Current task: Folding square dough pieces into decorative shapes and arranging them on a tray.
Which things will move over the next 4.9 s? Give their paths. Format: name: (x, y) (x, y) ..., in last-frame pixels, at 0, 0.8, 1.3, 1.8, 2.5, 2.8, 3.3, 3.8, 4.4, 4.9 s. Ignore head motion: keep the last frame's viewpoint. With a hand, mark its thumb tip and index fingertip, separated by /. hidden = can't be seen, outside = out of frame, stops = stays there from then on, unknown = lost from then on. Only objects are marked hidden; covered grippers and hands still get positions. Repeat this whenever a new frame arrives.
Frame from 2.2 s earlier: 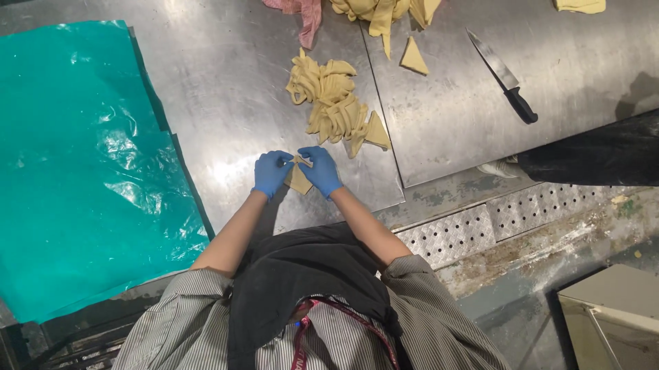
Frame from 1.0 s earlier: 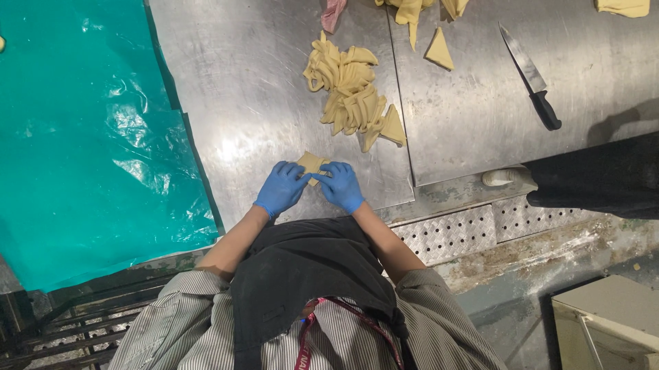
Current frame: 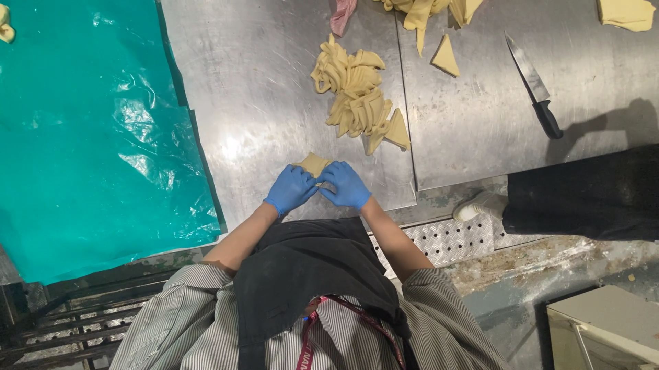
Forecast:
square pale yellow dough piece: (314, 166) (315, 166) (322, 164) (316, 175) (122, 139) (36, 56) (38, 31) outside stops
left hand: (317, 188)/(312, 184) (312, 157)/(309, 156) (317, 163)/(313, 155) (311, 173)/(311, 164) (113, 150)/(109, 137) (75, 170)/(39, 150) (84, 166)/(65, 149) (81, 164)/(56, 144) (260, 174)/(264, 182) (264, 179)/(271, 187)
right hand: (323, 187)/(321, 181) (317, 159)/(318, 155) (314, 180)/(319, 148) (328, 169)/(332, 150) (134, 134)/(132, 125) (42, 53)/(41, 37) (47, 29)/(46, 17) (62, 45)/(54, 22) (352, 151)/(360, 141) (363, 123)/(370, 115)

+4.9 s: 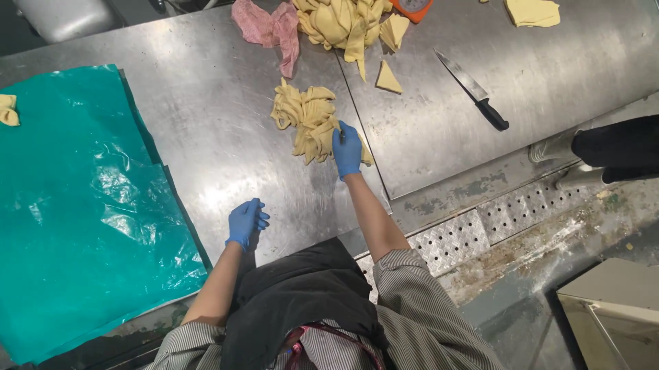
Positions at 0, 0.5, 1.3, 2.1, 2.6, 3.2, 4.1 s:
square pale yellow dough piece: hidden (305, 174) (279, 198) (283, 196) (284, 196) (286, 202) (287, 201)
left hand: (256, 198)/(264, 206) (283, 193)/(285, 187) (264, 195)/(272, 199) (281, 200)/(275, 193) (277, 200)/(264, 185) (276, 209)/(279, 205) (286, 221)/(283, 213)
right hand: (336, 129)/(341, 122) (308, 174)/(311, 170) (301, 189)/(300, 181) (289, 196)/(289, 185) (293, 198)/(295, 182) (297, 204)/(291, 202) (297, 217)/(292, 212)

